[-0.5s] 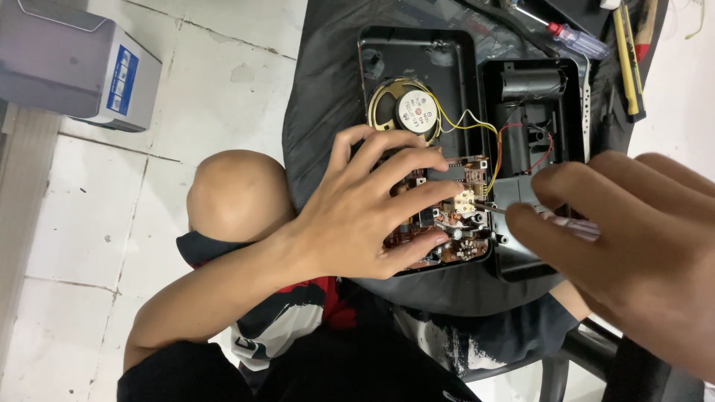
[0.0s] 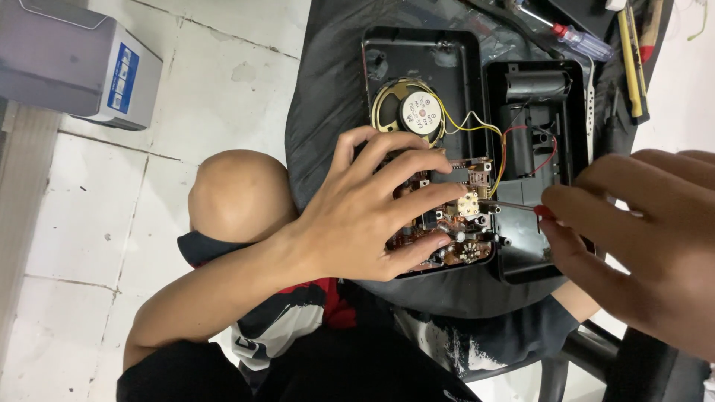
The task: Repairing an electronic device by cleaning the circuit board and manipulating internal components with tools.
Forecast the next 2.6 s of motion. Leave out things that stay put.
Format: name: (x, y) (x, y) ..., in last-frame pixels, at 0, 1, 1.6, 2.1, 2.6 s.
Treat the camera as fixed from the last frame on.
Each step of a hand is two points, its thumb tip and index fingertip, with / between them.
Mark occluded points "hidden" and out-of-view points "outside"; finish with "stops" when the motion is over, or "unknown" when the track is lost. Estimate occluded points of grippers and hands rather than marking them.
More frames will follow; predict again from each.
right hand: (550, 220)/(551, 208) (555, 226)/(540, 204) (554, 218)/(538, 201) (561, 216)/(540, 214) (562, 212)/(542, 191)

